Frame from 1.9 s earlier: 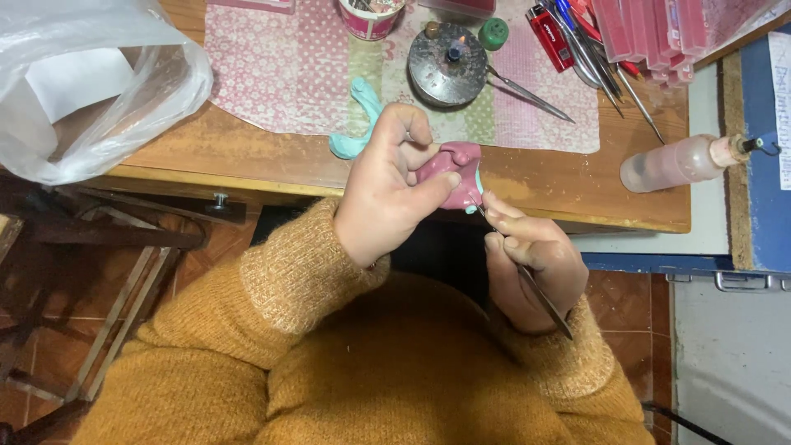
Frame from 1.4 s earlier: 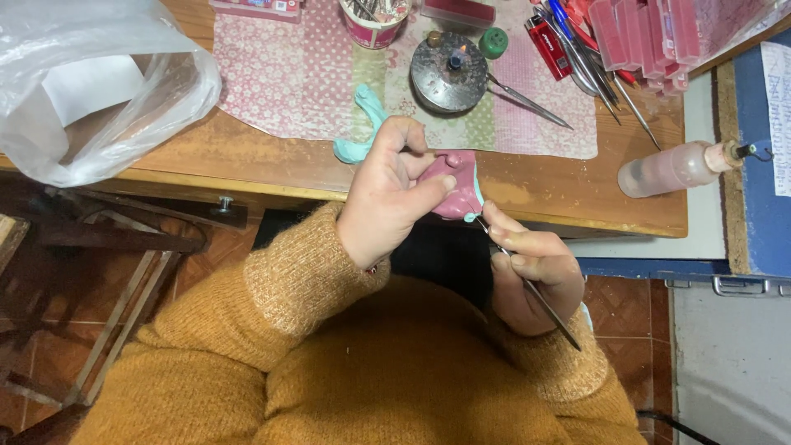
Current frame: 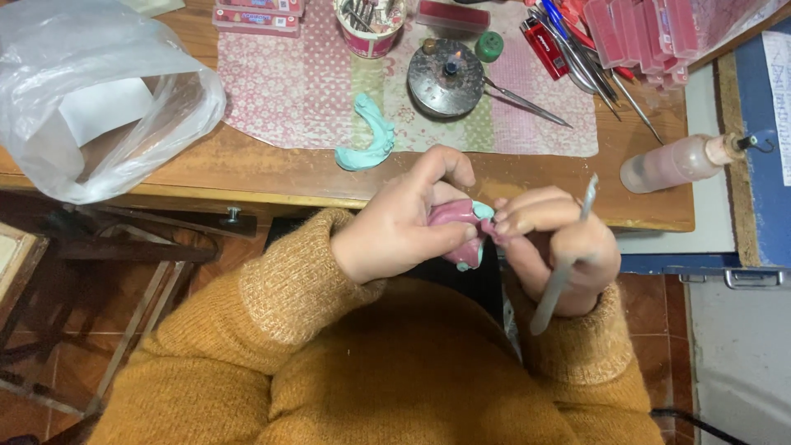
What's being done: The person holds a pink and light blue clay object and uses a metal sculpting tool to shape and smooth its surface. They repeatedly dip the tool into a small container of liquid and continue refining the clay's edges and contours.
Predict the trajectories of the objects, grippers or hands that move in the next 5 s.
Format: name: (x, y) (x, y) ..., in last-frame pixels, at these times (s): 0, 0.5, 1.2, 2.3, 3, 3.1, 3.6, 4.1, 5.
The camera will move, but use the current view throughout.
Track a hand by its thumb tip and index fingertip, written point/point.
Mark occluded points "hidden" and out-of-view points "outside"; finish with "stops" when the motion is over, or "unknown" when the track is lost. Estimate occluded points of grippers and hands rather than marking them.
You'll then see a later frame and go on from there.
pink and light blue dental model: (460, 231) (485, 247) (470, 223) (463, 227) (463, 198) (464, 199) (463, 211) (470, 223) (473, 227)
metal sculpting scalpel: (566, 257) (598, 283) (688, 350) (714, 230) (551, 260) (547, 259) (668, 214) (680, 270) (551, 290)
translucent plastic torch bottle with nozzle: (681, 162) (681, 162) (681, 162) (681, 162) (514, 227) (509, 225) (668, 165) (675, 148) (675, 148)
left hand: (467, 233)/(466, 187) (491, 251)/(494, 208) (481, 211)/(492, 196) (470, 223)/(492, 204) (467, 203)/(470, 112) (464, 205)/(472, 111) (467, 211)/(479, 155) (479, 216)/(482, 175) (485, 219)/(480, 171)
right hand: (502, 232)/(552, 247) (537, 243)/(594, 262) (672, 339)/(698, 350) (685, 184)/(735, 213) (493, 250)/(546, 243) (487, 248)/(541, 242) (631, 174)/(677, 204) (722, 295)/(666, 225) (514, 252)/(541, 254)

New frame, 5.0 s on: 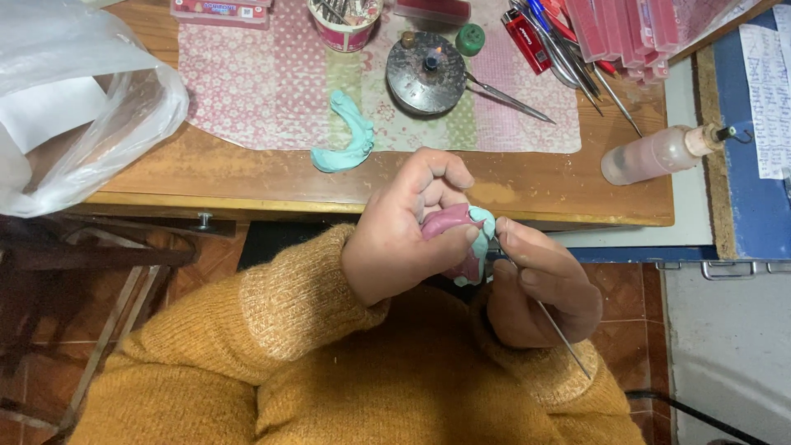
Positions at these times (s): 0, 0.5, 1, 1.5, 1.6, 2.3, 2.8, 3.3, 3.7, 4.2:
pink and light blue dental model: (460, 240) (459, 238) (459, 236) (459, 213) (457, 213) (472, 184) (474, 186) (461, 205) (456, 213) (463, 208)
metal sculpting scalpel: (540, 304) (536, 297) (584, 288) (713, 228) (685, 215) (544, 266) (542, 268) (663, 206) (641, 219) (603, 239)
translucent plastic torch bottle with nozzle: (659, 153) (659, 153) (659, 153) (659, 153) (663, 157) (505, 229) (504, 231) (664, 156) stops
left hand: (471, 232)/(465, 181) (470, 232)/(461, 179) (468, 228)/(461, 178) (456, 215)/(469, 183) (453, 213)/(460, 182) (468, 217)/(463, 134) (470, 221)/(466, 142) (453, 214)/(462, 177) (456, 219)/(459, 194) (460, 214)/(467, 183)
right hand: (501, 263)/(530, 268) (500, 257)/(526, 263) (566, 250)/(592, 271) (692, 198)/(719, 193) (678, 174)/(701, 190) (481, 253)/(537, 244) (480, 247)/(531, 245) (627, 163)/(679, 188) (710, 210)/(737, 213) (575, 217)/(585, 208)

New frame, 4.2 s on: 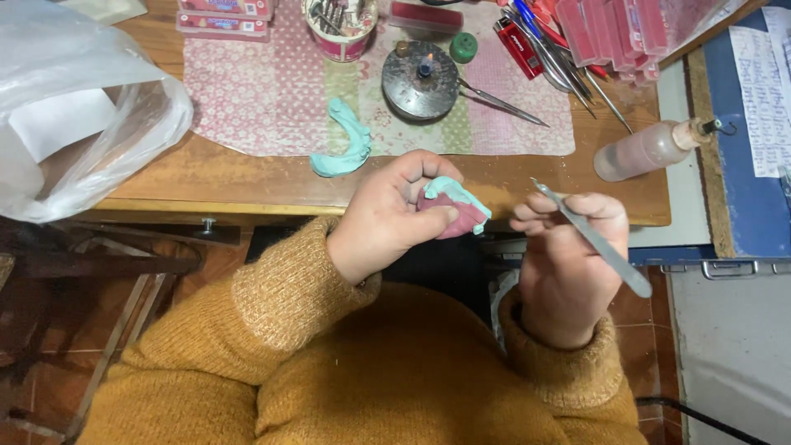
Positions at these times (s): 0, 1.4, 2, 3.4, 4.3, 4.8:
pink and light blue dental model: (454, 208) (448, 210) (446, 211) (441, 213) (456, 227) (570, 299)
metal sculpting scalpel: (590, 235) (512, 279) (508, 279) (514, 284) (535, 317) (648, 416)
left hand: (450, 213)/(457, 184) (456, 223)/(458, 188) (450, 220)/(453, 188) (454, 223)/(453, 193) (466, 240)/(468, 209) (570, 314)/(587, 286)
right hand: (562, 213)/(572, 205) (475, 239)/(493, 245) (472, 247)/(490, 253) (483, 258)/(488, 268) (506, 295)/(505, 270) (623, 379)/(625, 346)

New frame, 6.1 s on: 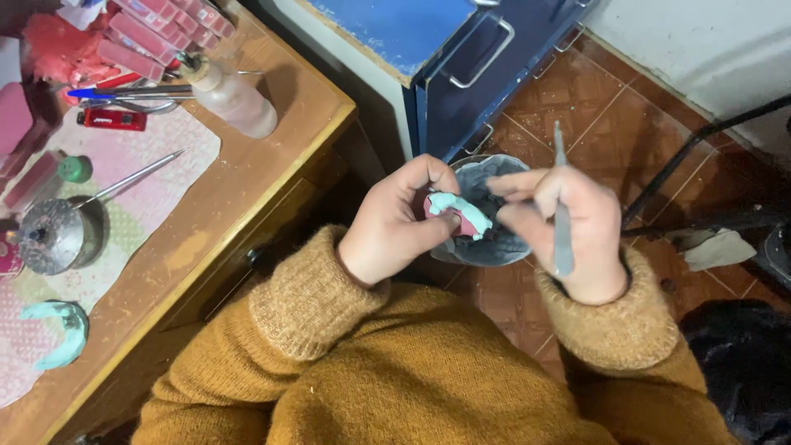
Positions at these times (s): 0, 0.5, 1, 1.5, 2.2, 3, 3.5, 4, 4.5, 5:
pink and light blue dental model: (457, 215) (433, 207) (397, 213) (133, 301) (55, 311) (80, 289) (129, 285) (141, 282) (160, 271) (176, 282)
metal sculpting scalpel: (561, 201) (516, 212) (484, 210) (304, 156) (191, 270) (200, 254) (337, 101) (301, 144) (255, 199) (228, 260)
translucent plastic torch bottle with nozzle: (230, 99) (230, 99) (230, 99) (278, 127) (178, 281) (171, 271) (290, 80) (237, 102) stops
left hand: (453, 226)/(452, 201) (431, 215)/(422, 168) (400, 230)/(386, 197) (146, 313)/(115, 284) (74, 313)/(23, 310) (98, 293)/(52, 285) (140, 297)/(109, 273) (150, 287)/(130, 264) (164, 280)/(148, 255) (186, 288)/(166, 260)
right hand: (501, 206)/(546, 213) (449, 226)/(499, 224) (425, 216)/(462, 215) (255, 168)/(289, 132) (180, 319)/(182, 282) (179, 295)/(187, 270) (291, 104)/(326, 88) (322, 130)/(312, 91) (264, 180)/(239, 191) (206, 276)/(202, 261)

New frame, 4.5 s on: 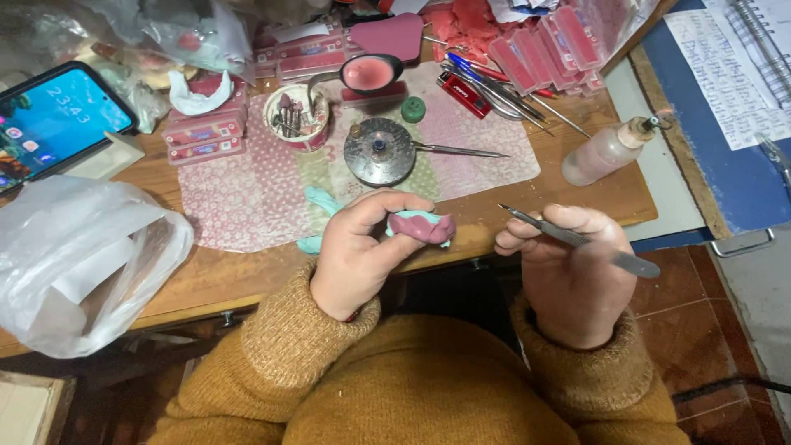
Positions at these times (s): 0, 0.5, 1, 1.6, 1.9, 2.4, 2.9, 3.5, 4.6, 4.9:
pink and light blue dental model: (421, 227) (428, 245) (426, 249) (421, 246) (423, 244) (424, 243) (419, 243) (414, 241) (398, 248) (400, 250)
metal sculpting scalpel: (578, 241) (544, 280) (533, 275) (523, 277) (515, 280) (518, 297) (501, 313) (516, 308) (489, 308) (486, 310)
left hand: (416, 236)/(425, 209) (432, 256)/(435, 224) (429, 259)/(438, 228) (424, 255)/(430, 230) (424, 254)/(425, 224) (428, 252)/(424, 224) (422, 253)/(413, 224) (419, 255)/(399, 219) (399, 262)/(384, 226) (401, 263)/(385, 231)
right hand: (619, 239)/(558, 221) (484, 269)/(521, 265) (480, 266)/(513, 264) (474, 267)/(501, 268) (470, 270)/(492, 269) (472, 278)/(490, 276) (464, 281)/(473, 290) (473, 287)/(504, 285) (438, 283)/(465, 288) (444, 291)/(458, 293)

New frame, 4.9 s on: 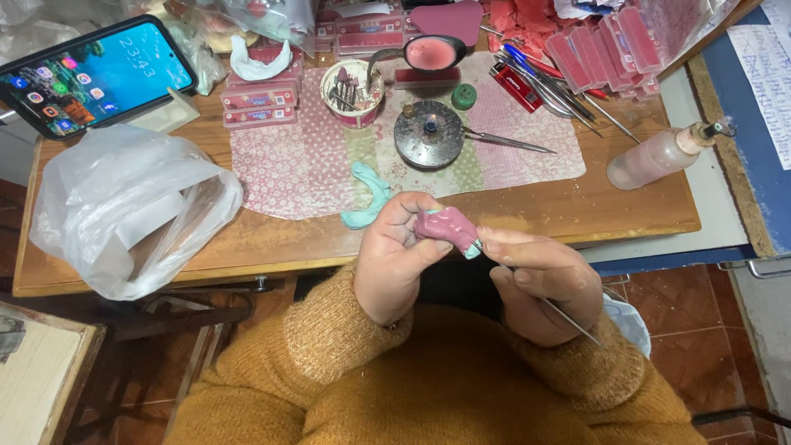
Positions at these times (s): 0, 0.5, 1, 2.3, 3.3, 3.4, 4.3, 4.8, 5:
pink and light blue dental model: (449, 230) (455, 232) (473, 235) (527, 266) (500, 215) (499, 218) (490, 234) (485, 239) (483, 240)
metal sculpting scalpel: (539, 294) (565, 299) (560, 273) (725, 219) (604, 301) (628, 286) (646, 275) (613, 301) (601, 298)
translucent plastic torch bottle with nozzle: (656, 157) (656, 157) (656, 157) (656, 157) (550, 266) (577, 250) (661, 161) stops
left hand: (447, 243)/(436, 209) (456, 249)/(441, 207) (467, 236)/(459, 211) (528, 271)/(519, 243) (502, 216)/(505, 161) (500, 216)/(503, 169) (496, 216)/(496, 174) (489, 223)/(491, 176) (488, 223)/(491, 175)
right hand: (492, 273)/(515, 273) (533, 289)/(553, 285) (495, 247)/(546, 255) (681, 166)/(741, 185) (533, 297)/(602, 289) (553, 276)/(621, 267) (652, 270)/(616, 263) (547, 275)/(569, 277) (538, 278)/(578, 280)

